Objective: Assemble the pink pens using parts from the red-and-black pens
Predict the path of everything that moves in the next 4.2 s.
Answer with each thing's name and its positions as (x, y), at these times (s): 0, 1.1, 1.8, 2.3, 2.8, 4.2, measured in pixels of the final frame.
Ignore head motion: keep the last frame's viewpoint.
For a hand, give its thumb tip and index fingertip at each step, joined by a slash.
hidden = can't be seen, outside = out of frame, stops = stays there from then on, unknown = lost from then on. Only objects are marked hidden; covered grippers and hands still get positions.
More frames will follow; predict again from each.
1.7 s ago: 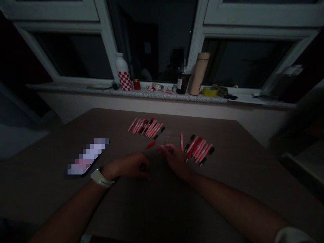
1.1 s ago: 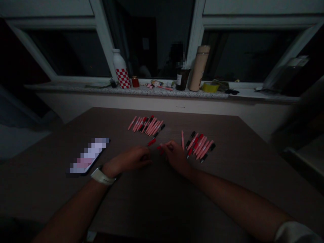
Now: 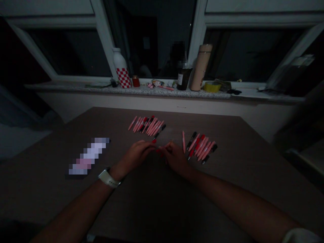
right hand: (160, 147)/(163, 151) (160, 145)/(161, 152) (159, 146)/(158, 154) (157, 149)/(156, 155) (156, 151)/(156, 157) (160, 146)/(159, 155)

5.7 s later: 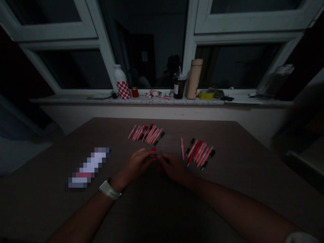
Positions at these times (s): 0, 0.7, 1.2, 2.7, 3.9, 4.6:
left hand: (154, 159)/(157, 155) (152, 155)/(155, 153) (153, 156)/(157, 154) (154, 157)/(157, 156) (151, 150)/(151, 146) (148, 154)/(149, 154)
right hand: (158, 156)/(157, 167) (156, 157)/(155, 163) (155, 162)/(152, 163) (155, 160)/(154, 164) (158, 155)/(158, 163) (163, 151)/(162, 160)

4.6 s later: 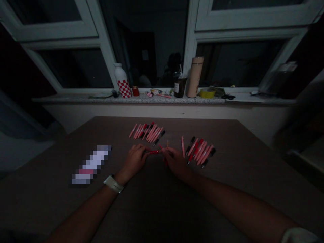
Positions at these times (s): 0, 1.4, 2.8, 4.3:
left hand: (148, 152)/(150, 152) (156, 152)/(156, 148) (157, 154)/(159, 154) (154, 148)/(154, 148)
right hand: (163, 149)/(163, 158) (160, 152)/(157, 156) (157, 156)/(156, 164) (154, 163)/(157, 172)

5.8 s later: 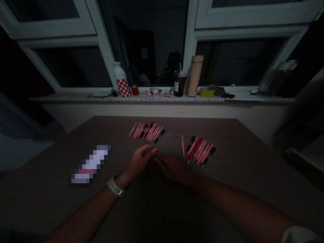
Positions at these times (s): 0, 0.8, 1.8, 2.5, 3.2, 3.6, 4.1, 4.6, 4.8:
clear pen barrel with red grip: (154, 155) (156, 153) (152, 157) (152, 154) (154, 151) (154, 151) (155, 152) (158, 146) (161, 144)
thin pen refill: hidden hidden hidden hidden (165, 152) (165, 152) (163, 152) (168, 149) (171, 148)
left hand: (157, 150)/(157, 150) (158, 150)/(157, 153) (152, 145)/(153, 147) (147, 142)/(148, 144) (147, 143)/(146, 143) (147, 143)/(147, 143) (151, 145)/(151, 142) (152, 146)/(153, 144) (150, 144)/(150, 143)
right hand: (155, 161)/(156, 168) (155, 160)/(157, 167) (153, 163)/(153, 166) (154, 162)/(154, 165) (157, 156)/(157, 159) (157, 155)/(157, 159) (157, 156)/(156, 160) (160, 151)/(160, 157) (163, 149)/(162, 155)

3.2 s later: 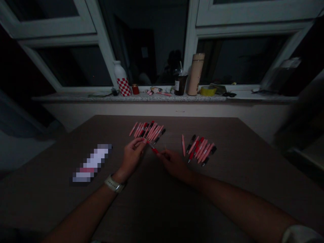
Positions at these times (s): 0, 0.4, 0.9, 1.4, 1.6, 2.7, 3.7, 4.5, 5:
clear pen barrel with red grip: (154, 150) (155, 150) (155, 150) (159, 145) (161, 143) (170, 139) (170, 147) stops
thin pen refill: (165, 151) (165, 151) (164, 151) (168, 148) (171, 147) (177, 147) (173, 149) stops
left hand: (147, 141)/(146, 142) (147, 142)/(148, 141) (152, 144)/(151, 141) (153, 145)/(153, 143) (150, 143)/(151, 142) (160, 144)/(161, 141) (162, 156)/(166, 153) (160, 148)/(164, 146) (160, 149)/(163, 146)
right hand: (158, 155)/(157, 158) (158, 154)/(157, 158) (157, 155)/(156, 159) (161, 150)/(160, 156) (163, 148)/(162, 154) (170, 143)/(167, 148) (166, 146)/(168, 153) stops

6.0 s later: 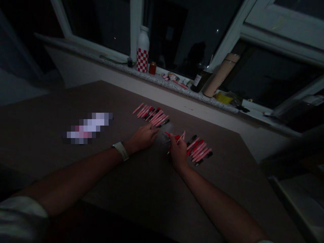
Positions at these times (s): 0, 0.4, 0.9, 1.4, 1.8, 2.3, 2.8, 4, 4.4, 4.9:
clear pen barrel with red grip: (176, 138) (176, 138) (175, 138) (172, 138) (171, 138) (172, 137) (166, 135) (162, 132) hidden hidden
thin pen refill: (177, 142) (177, 142) (177, 142) (175, 142) (174, 141) (175, 141) (177, 141) (171, 139) (172, 138) hidden
left hand: (157, 135)/(160, 130) (156, 134)/(158, 134) (159, 133)/(160, 133) (162, 136)/(164, 135) (162, 139)/(167, 136) (162, 131)/(162, 128) (160, 128)/(157, 126) (159, 127)/(158, 126) (158, 124)/(159, 122) (159, 128)/(162, 126)
right hand: (172, 134)/(171, 142) (172, 134)/(171, 143) (171, 134)/(171, 142) (168, 136)/(168, 143) (165, 137)/(167, 144) (171, 134)/(167, 140) (173, 133)/(170, 135) (166, 136)/(160, 135) (166, 136)/(164, 137) (164, 137)/(161, 136)

